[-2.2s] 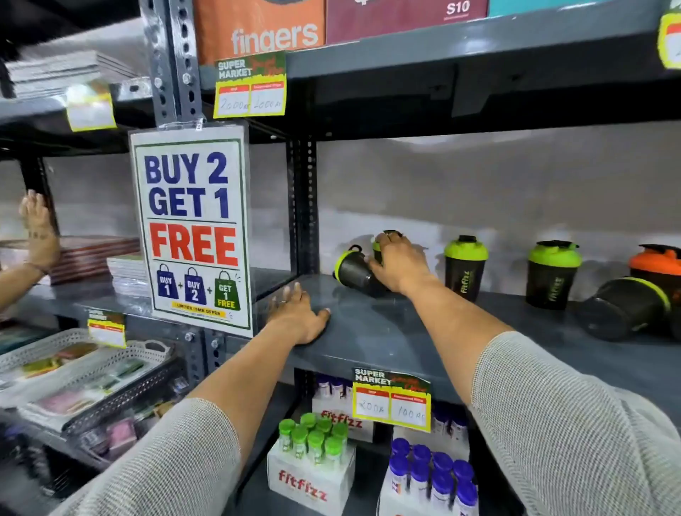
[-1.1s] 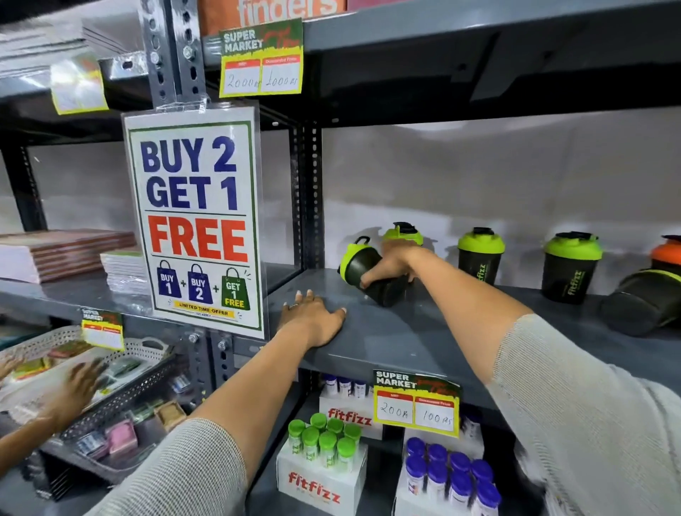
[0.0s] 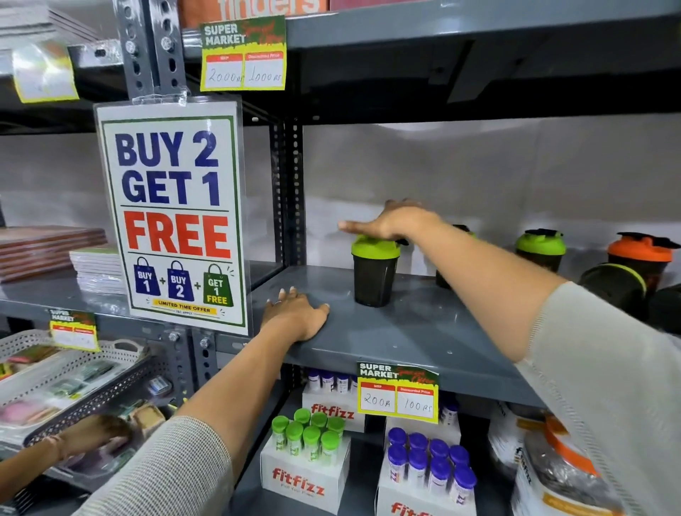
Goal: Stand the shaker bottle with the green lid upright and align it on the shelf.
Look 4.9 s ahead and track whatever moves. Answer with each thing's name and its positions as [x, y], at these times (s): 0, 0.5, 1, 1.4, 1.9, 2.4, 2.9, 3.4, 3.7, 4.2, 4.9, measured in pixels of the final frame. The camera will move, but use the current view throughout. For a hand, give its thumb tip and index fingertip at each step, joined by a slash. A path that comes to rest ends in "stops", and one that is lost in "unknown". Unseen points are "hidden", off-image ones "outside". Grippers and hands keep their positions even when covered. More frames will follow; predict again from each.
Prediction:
black shaker bottle with green lid: [612, 287] [612, 287] [612, 287] [612, 287] [612, 287] [612, 287] [612, 287] [620, 295] [608, 296] [547, 253] [486, 278]
left hand: [325, 303]/[301, 290] [324, 303]/[300, 291] [325, 303]/[301, 292] [325, 303]/[301, 293] [323, 303]/[299, 294] [419, 310]/[412, 309] [525, 322]/[492, 309] [531, 331]/[495, 316] [529, 332]/[496, 316] [474, 323]/[453, 298] [435, 320]/[405, 306]
right hand: [335, 218]/[386, 212] [365, 264]/[373, 234] [386, 266]/[358, 238] [383, 267]/[355, 237] [379, 271]/[363, 207] [478, 249]/[466, 206] [628, 265]/[659, 252] [560, 264]/[610, 267] [558, 281]/[604, 272] [506, 261]/[551, 234] [453, 292]/[502, 251]

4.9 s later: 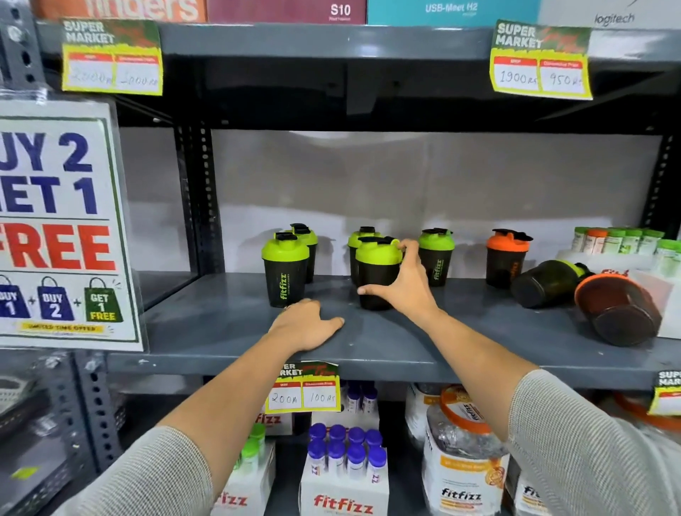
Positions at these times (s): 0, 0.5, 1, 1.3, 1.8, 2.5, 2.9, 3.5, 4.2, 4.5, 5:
black shaker bottle with green lid: [378, 275] [377, 273] [376, 275] [374, 261] [366, 273] stops
left hand: [342, 317]/[317, 307] [337, 316]/[316, 310] [336, 316]/[315, 313] [336, 315]/[316, 311] [336, 314]/[315, 312] [335, 315]/[315, 313] [370, 310]/[358, 301] [467, 326]/[437, 306] stops
right hand: [356, 289]/[397, 249] [381, 255]/[366, 220] [378, 270]/[366, 239] [351, 250]/[379, 236] [342, 263]/[373, 248] [335, 254]/[374, 234] [426, 211]/[465, 229] [520, 250]/[556, 238] [517, 265]/[554, 273] [521, 263]/[550, 266] [543, 248]/[553, 239]

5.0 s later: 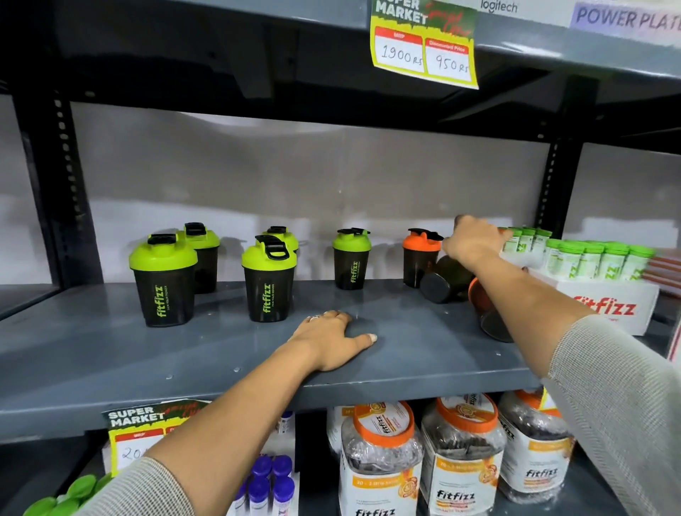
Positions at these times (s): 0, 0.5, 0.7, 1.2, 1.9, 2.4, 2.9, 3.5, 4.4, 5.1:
black shaker bottle with green lid: [447, 280] [445, 279] [446, 279] [445, 283] [450, 268] [439, 236] [363, 280] [362, 282] [369, 278] [357, 282]
left hand: [373, 335]/[350, 314] [372, 336]/[351, 314] [372, 335]/[351, 314] [372, 334]/[351, 315] [373, 334]/[351, 315] [362, 338]/[343, 321] [334, 338]/[307, 325] stops
right hand: [451, 247]/[460, 238] [428, 260]/[466, 249] [429, 272]/[452, 272] [433, 267]/[451, 276] [432, 251]/[461, 249] [423, 221]/[450, 203] [348, 274]/[361, 243] [381, 270]/[369, 218] [351, 271]/[366, 243] [340, 267]/[347, 221]

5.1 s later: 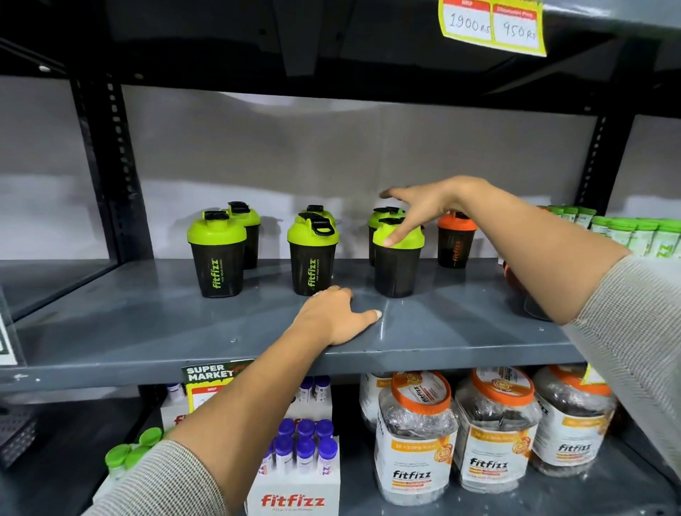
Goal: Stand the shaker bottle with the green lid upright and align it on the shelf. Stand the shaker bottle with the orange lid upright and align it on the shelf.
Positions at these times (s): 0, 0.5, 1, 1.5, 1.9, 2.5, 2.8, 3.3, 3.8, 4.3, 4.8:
black shaker bottle with orange lid: [525, 295] [525, 295] [525, 295] [525, 295] [525, 295] [546, 287] [530, 264] [512, 262] [508, 263] [505, 267] [518, 263]
left hand: [378, 311]/[348, 302] [377, 310]/[348, 297] [378, 310]/[348, 301] [378, 310]/[348, 300] [387, 310]/[378, 300] [468, 317]/[439, 302] stops
right hand: [384, 243]/[387, 199] [396, 246]/[398, 221] [374, 242]/[409, 229] [371, 238]/[411, 231] [446, 194]/[489, 207] [492, 267]/[529, 271] [493, 241]/[524, 237] [487, 249]/[525, 227] [504, 205]/[532, 202] [472, 245]/[501, 231] [525, 261]/[484, 225]

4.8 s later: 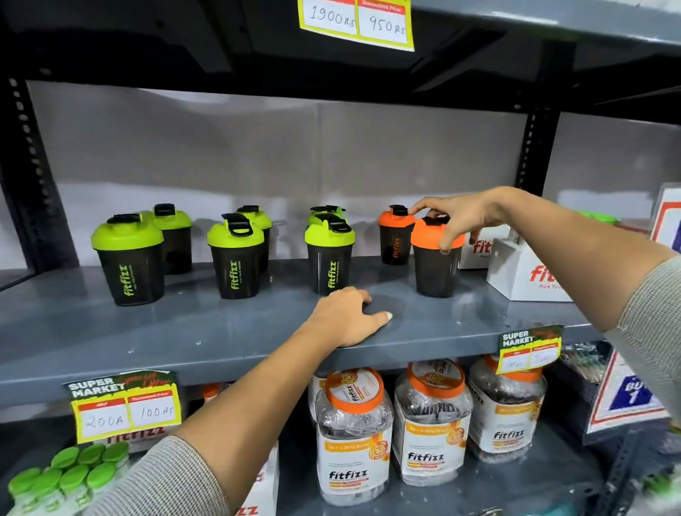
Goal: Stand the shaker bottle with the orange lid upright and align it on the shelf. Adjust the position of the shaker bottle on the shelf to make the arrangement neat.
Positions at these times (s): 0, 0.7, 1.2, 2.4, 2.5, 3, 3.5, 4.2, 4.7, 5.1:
left hand: [387, 312]/[368, 298] [388, 312]/[368, 299] [389, 312]/[368, 298] [355, 288]/[320, 266] [352, 291]/[328, 269] [343, 300]/[333, 274] [345, 302]/[332, 274] [345, 307]/[329, 273] [239, 308]/[238, 299] [147, 295]/[90, 274]
right hand: [445, 255]/[410, 221] [394, 245]/[428, 217] [432, 253]/[406, 231] [409, 286]/[414, 255] [409, 284]/[417, 256] [413, 289]/[425, 261] [417, 291]/[427, 264] [416, 296]/[429, 270] [324, 310]/[342, 283] [209, 292]/[266, 275]

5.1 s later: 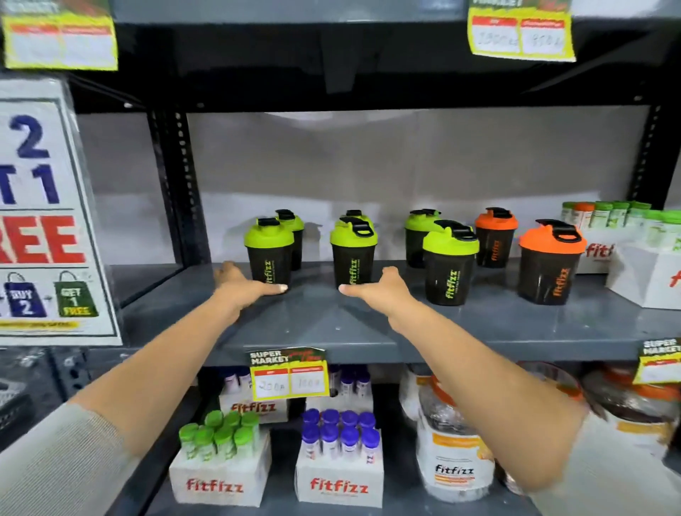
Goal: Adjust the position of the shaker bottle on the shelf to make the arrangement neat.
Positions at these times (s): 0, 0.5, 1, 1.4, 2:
black shaker bottle with green lid: [269, 253] [268, 256] [262, 267] stops
left hand: [285, 287]/[237, 268] [290, 285]/[272, 264] [280, 298]/[263, 276] stops
right hand: [341, 286]/[381, 272] [336, 280]/[364, 268] [339, 287]/[367, 271] [340, 290]/[367, 270] [334, 300]/[370, 273]

